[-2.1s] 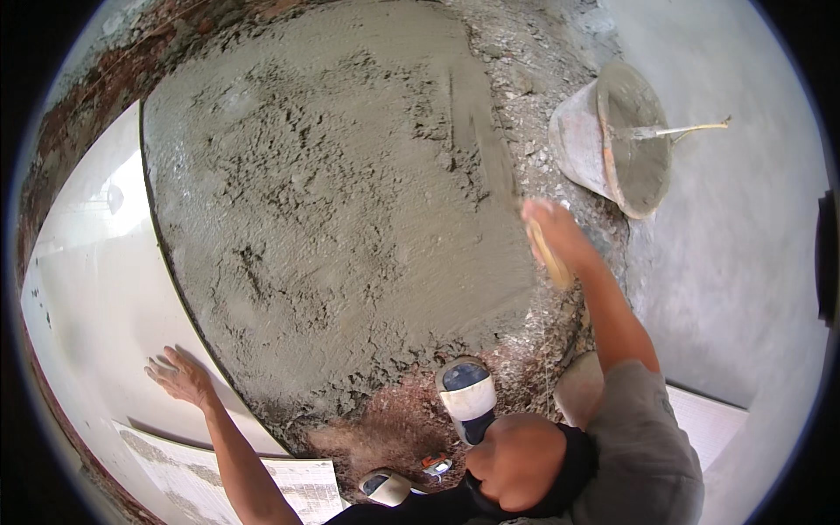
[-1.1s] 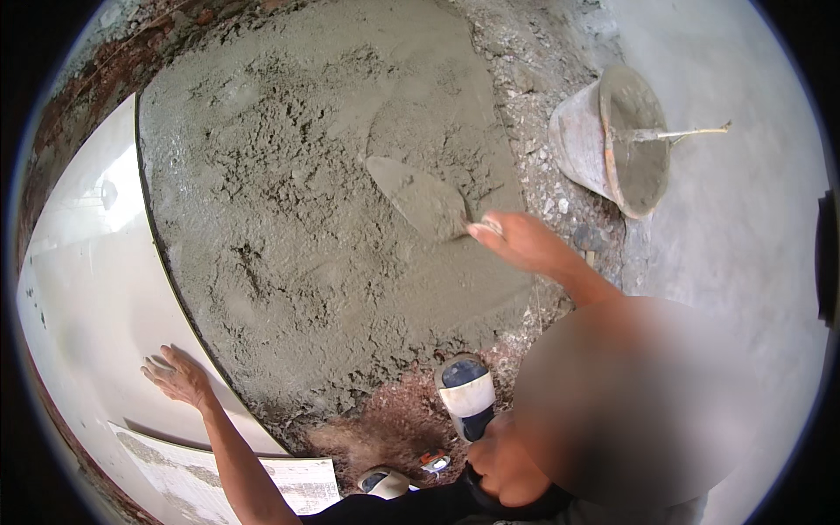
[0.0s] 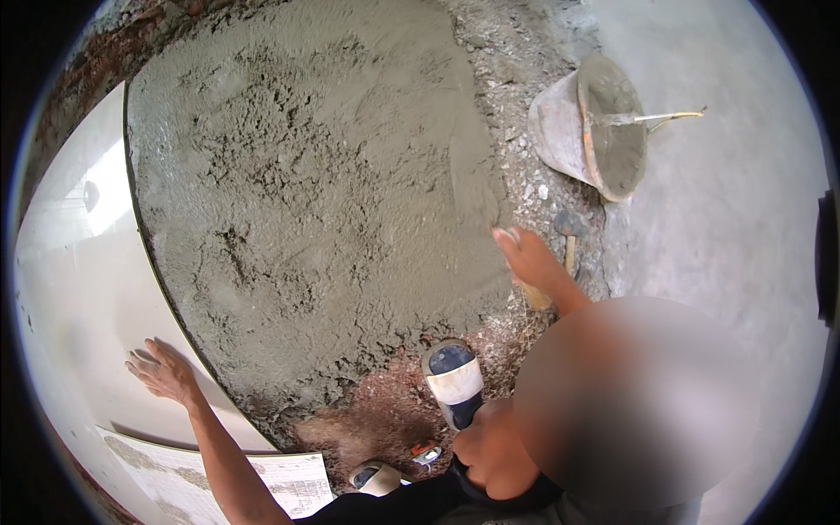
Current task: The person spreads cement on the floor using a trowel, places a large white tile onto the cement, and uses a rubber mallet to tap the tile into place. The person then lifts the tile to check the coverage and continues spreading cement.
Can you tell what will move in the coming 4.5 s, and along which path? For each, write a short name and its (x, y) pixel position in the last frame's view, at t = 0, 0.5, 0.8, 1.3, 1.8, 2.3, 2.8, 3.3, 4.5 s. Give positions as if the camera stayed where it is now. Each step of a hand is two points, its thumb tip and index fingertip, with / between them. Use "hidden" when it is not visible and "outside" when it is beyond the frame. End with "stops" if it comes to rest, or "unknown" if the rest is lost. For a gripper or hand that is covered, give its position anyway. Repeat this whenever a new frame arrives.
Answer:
wooden-handled trowel: (483, 210) (457, 208) (413, 231) (615, 406) (589, 403) (596, 394) (623, 359) (410, 164) (370, 76)
left hand: (148, 342)/(127, 353) (149, 340)/(127, 351) (148, 335)/(127, 346) (130, 299)/(115, 313) (124, 300)/(110, 316) (140, 320)/(122, 328) (145, 327)/(127, 340) (148, 333)/(130, 346) (150, 342)/(131, 354)
right hand: (498, 227)/(505, 237) (470, 229)/(480, 240) (427, 256)/(436, 261) (611, 428)/(597, 434) (596, 420)/(596, 427) (590, 416)/(584, 414) (622, 389)/(615, 397) (440, 209)/(457, 187) (396, 86)/(417, 88)

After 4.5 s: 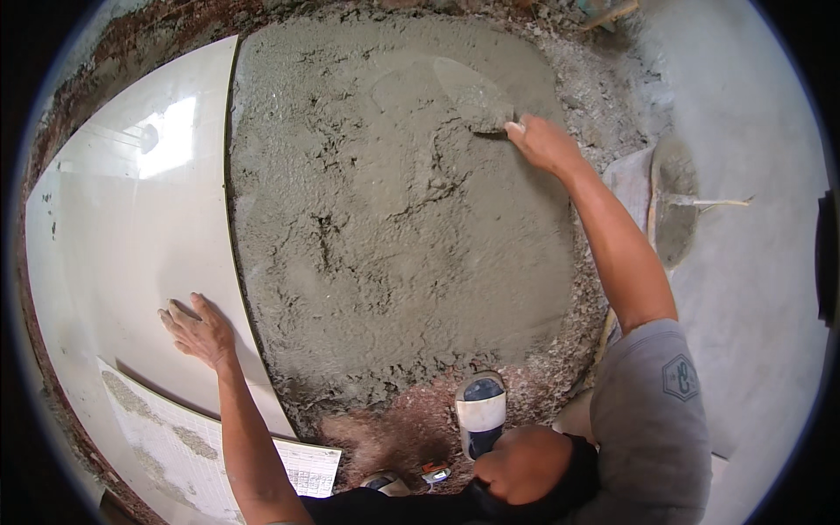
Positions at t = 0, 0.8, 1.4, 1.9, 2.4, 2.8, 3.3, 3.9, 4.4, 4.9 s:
wooden-handled trowel: (483, 113) (503, 176) (316, 112) (530, 147) (507, 143) (528, 121) (643, 420) (607, 466) (593, 448) (600, 455)
right hand: (506, 129)/(520, 135) (534, 174)/(541, 199) (342, 131)/(358, 140) (545, 163)/(546, 185) (519, 163)/(528, 177) (530, 135)/(532, 153) (634, 454)/(630, 451) (603, 486)/(604, 486) (593, 465)/(589, 468) (590, 467)/(582, 475)

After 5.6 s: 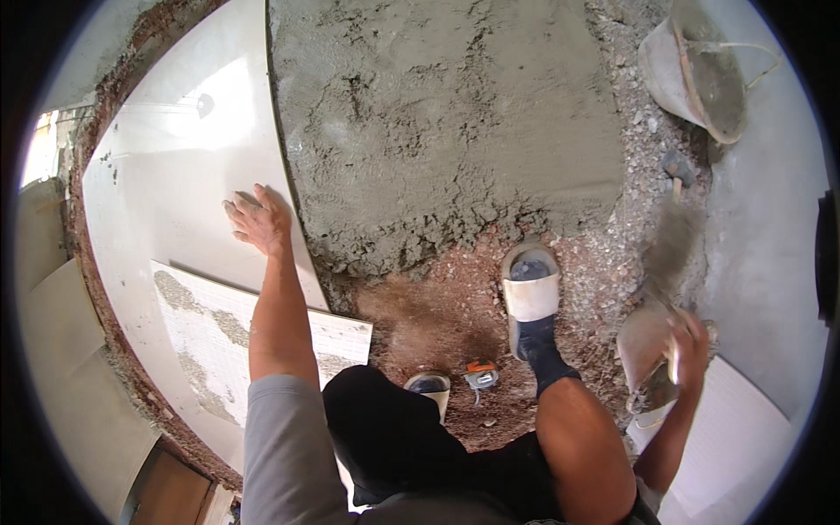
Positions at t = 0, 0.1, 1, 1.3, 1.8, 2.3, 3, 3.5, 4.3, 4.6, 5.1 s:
wooden-handled trowel: (669, 256) (624, 227) (518, 124) (519, 43) (501, 223) (492, 175) (447, 216) (540, 208) (538, 175) (596, 178) (598, 142)
right hand: (676, 326)/(673, 317) (643, 284)/(645, 269) (551, 123)/(571, 133) (551, 54)/(571, 61) (538, 245)/(556, 250) (519, 187)/(536, 207) (472, 269)/(490, 258) (541, 256)/(556, 259) (549, 216)/(568, 216) (601, 199)/(603, 211) (596, 173)/(597, 181)

